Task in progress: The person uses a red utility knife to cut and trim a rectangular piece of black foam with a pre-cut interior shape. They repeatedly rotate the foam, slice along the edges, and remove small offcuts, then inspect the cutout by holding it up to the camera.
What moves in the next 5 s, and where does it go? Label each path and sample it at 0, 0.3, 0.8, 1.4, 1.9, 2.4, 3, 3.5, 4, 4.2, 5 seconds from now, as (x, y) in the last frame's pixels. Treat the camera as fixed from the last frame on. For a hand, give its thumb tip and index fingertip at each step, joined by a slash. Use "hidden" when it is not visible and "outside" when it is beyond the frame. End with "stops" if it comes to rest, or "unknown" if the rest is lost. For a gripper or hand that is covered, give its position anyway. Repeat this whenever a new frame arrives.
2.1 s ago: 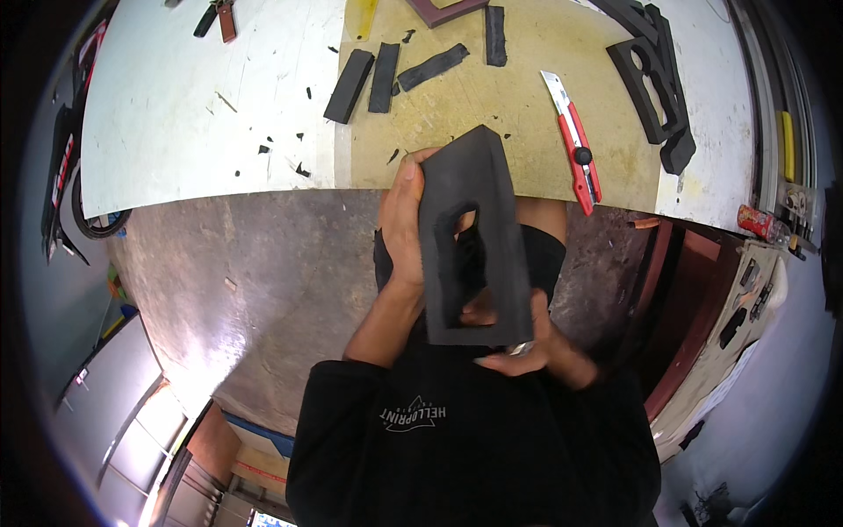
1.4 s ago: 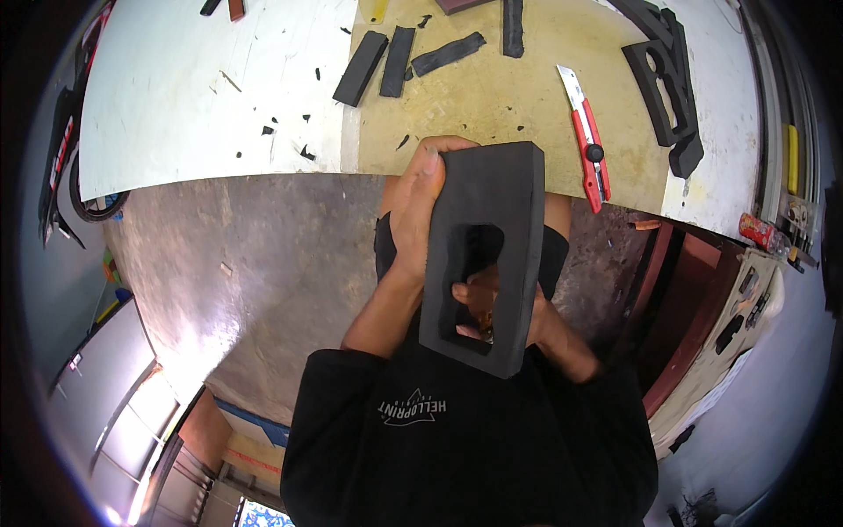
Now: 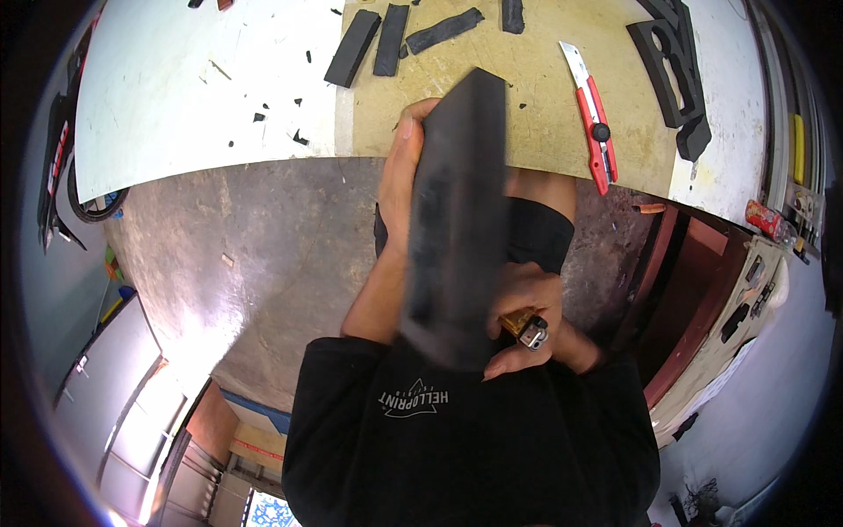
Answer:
black foam piece with wavy rectangular cutout: (457, 221) (388, 170) (400, 181) (476, 183) (507, 214) (503, 213) (487, 194) (485, 187) (479, 179) (482, 182) (511, 149)
yellow lighter: (524, 327) (533, 316) (535, 304) (582, 251) (590, 201) (582, 206) (582, 229) (584, 253) (566, 248) (584, 243) (586, 252)
left hand: (418, 125)/(464, 126) (443, 143)/(451, 159) (441, 128)/(454, 152) (381, 131)/(395, 108) (458, 146)/(468, 127) (454, 143)/(469, 126) (416, 127)/(430, 111) (414, 124)/(429, 106) (404, 122)/(417, 101) (407, 121)/(421, 100) (495, 169)/(482, 147)
right hand: (482, 376)/(467, 301) (477, 348)/(478, 276) (480, 328)/(486, 258) (568, 264)/(532, 211) (576, 212)/(534, 171) (565, 213)/(523, 192) (553, 252)/(518, 221) (532, 240)/(527, 216) (517, 242)/(522, 205) (530, 232)/(526, 207) (540, 225)/(548, 195)

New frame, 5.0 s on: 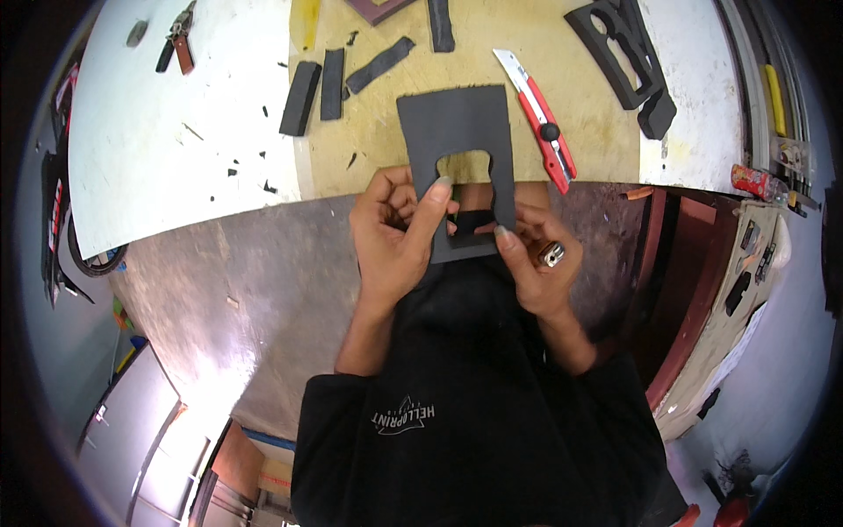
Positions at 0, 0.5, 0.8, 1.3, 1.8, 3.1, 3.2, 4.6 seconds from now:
black foam piece with wavy rectangular cutout: (460, 166) (430, 186) (431, 185) (437, 181) (453, 158) (429, 174) (429, 174) (469, 95)
thick black foam block with keyhole cutout: (614, 53) (614, 53) (614, 53) (614, 53) (614, 53) (457, 119) (457, 118) (434, 162)
yellow lighter: (549, 254) (517, 262) (514, 255) (605, 93) (597, 95) stops
left hand: (445, 189)/(431, 169) (413, 173)/(390, 136) (421, 184)/(395, 131) (421, 182)/(394, 136) (438, 158)/(403, 108) (456, 200)/(404, 124) (458, 200)/(409, 124) (424, 208)/(427, 157)
right hand: (500, 235)/(505, 204) (473, 248)/(482, 215) (471, 243)/(479, 214) (599, 90)/(609, 86) (472, 179)/(490, 133) (494, 150)/(513, 119) (494, 149)/(512, 120) (483, 230)/(509, 185)

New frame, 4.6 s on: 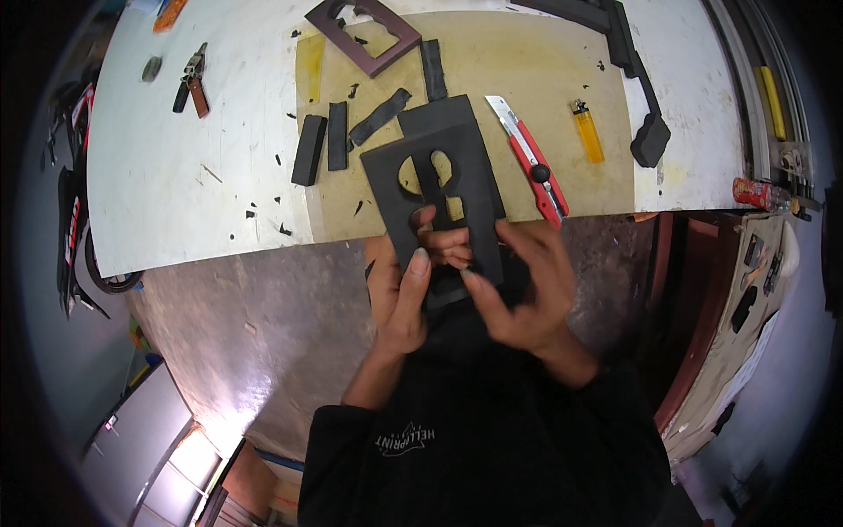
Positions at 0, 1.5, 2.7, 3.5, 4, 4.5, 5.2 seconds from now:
black foam piece with wavy rectangular cutout: (458, 148) (452, 168) (444, 169) (454, 167) stops
thick black foam block with keyhole cutout: (429, 211) (449, 158) (445, 161) (453, 161) stops
left hand: (420, 255)/(423, 207) (453, 238)/(436, 194) (432, 234)/(423, 188) (444, 236)/(432, 189) stops
right hand: (473, 273)/(495, 231) (490, 194)/(501, 166) (478, 231)/(490, 192) (488, 229)/(506, 196) (489, 228)/(512, 196) (489, 227)/(513, 196) (481, 230)/(506, 197)

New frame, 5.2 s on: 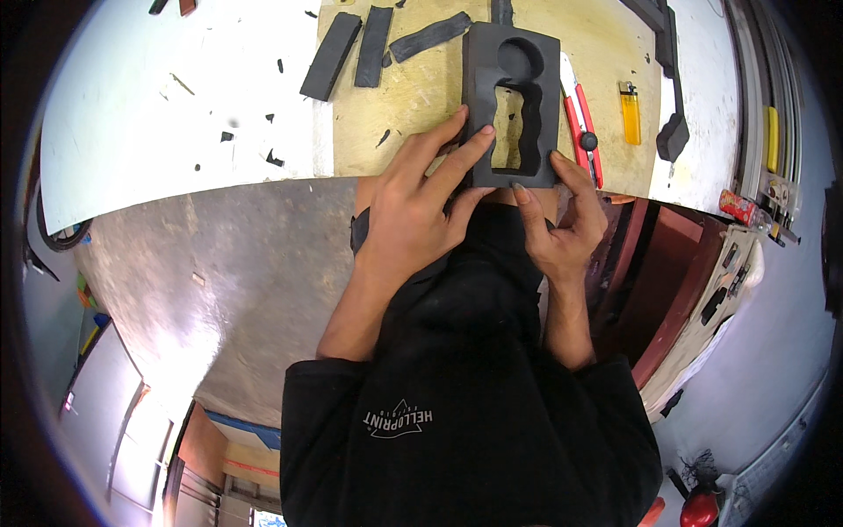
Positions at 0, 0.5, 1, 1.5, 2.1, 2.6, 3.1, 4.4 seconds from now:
black foam piece with wavy rectangular cutout: (507, 111) (505, 109) (509, 113) (498, 106) (536, 106) (508, 113) (497, 108) (485, 100)
thick black foam block with keyhole cutout: (512, 105) (509, 104) (510, 106) (377, 84) (379, 97) (497, 125) (495, 117) (485, 108)
left hand: (477, 188)/(491, 132) (478, 185)/(488, 131) (475, 184)/(481, 129) (360, 175)/(336, 143) (363, 181)/(350, 155) (478, 196)/(453, 139) (465, 190)/(458, 144) (456, 179)/(450, 136)
right hand: (519, 188)/(556, 159) (542, 170)/(552, 157) (554, 167)/(562, 147) (543, 150)/(550, 134) (551, 151)/(570, 139) (530, 155)/(554, 140) (521, 193)/(548, 138) (521, 178)/(536, 131)

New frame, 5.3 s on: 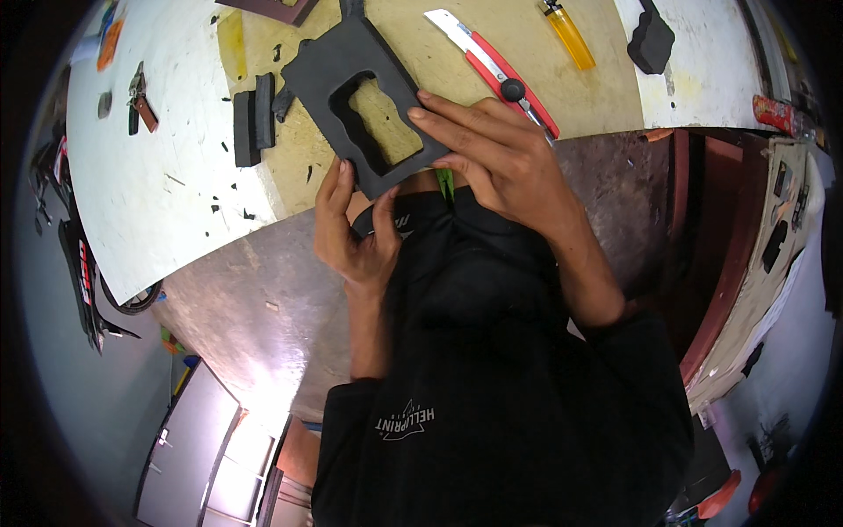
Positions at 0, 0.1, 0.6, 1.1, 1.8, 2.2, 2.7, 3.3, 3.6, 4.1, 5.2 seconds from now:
black foam piece with wavy rectangular cutout: (365, 105) (366, 106) (369, 102) (377, 95) (379, 96) (372, 96) (351, 103) (360, 114) (379, 110) (377, 110) (372, 103)
thick black foam block with keyhole cutout: (371, 108) (372, 109) (374, 107) (386, 102) (388, 101) (379, 101) (395, 94) (443, 64) (383, 100) (393, 96) (508, 53)
left hand: (386, 183)/(347, 161) (386, 183)/(347, 161) (387, 180)/(352, 155) (398, 178)/(363, 148) (399, 175)/(364, 145) (383, 180)/(352, 154) (363, 192)/(322, 166) (366, 197)/(335, 174) (402, 189)/(340, 154) (402, 186)/(350, 150) (392, 183)/(348, 155)
right hand: (444, 161)/(417, 113) (443, 162)/(417, 114) (446, 157)/(425, 107) (453, 152)/(438, 102) (455, 151)/(439, 102) (443, 163)/(429, 109) (438, 175)/(431, 97) (478, 155)/(475, 115) (430, 185)/(424, 141) (441, 173)/(437, 132) (503, 167)/(514, 128)

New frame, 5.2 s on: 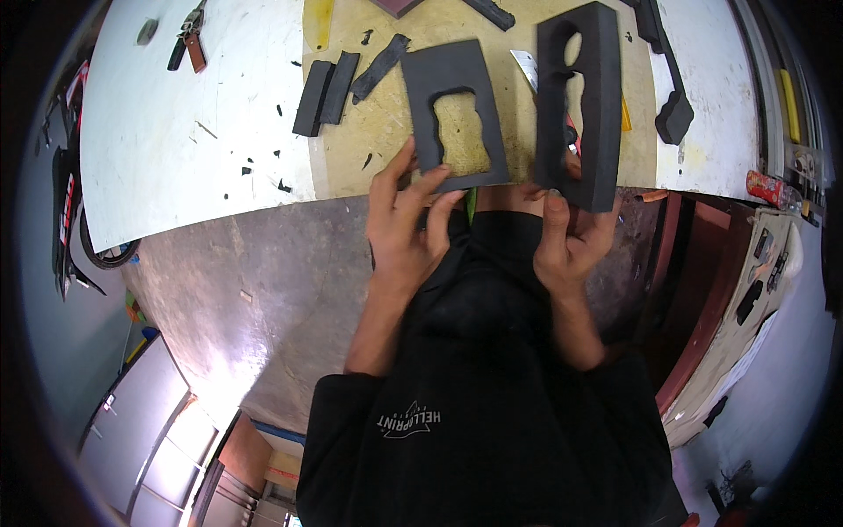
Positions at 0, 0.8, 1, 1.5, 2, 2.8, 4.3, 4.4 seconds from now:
black foam piece with wavy rectangular cutout: (456, 113) (421, 128) (421, 128) (456, 126) (456, 122) (458, 122) (432, 133) (429, 133)
thick black foam block with keyhole cutout: (577, 105) (469, 120) (422, 123) (455, 118) (456, 115) (459, 116) (545, 121) (537, 121)
left hand: (446, 191)/(417, 154) (425, 221)/(407, 214) (423, 208)/(382, 171) (443, 197)/(423, 156) (440, 194)/(423, 151) (441, 194)/(424, 153) (459, 214)/(455, 197) (453, 215)/(448, 199)
right hand: (553, 197)/(566, 167) (501, 199)/(507, 171) (466, 205)/(462, 165) (492, 193)/(500, 154) (491, 188)/(501, 149) (496, 190)/(502, 155) (559, 205)/(587, 174) (556, 203)/(584, 173)

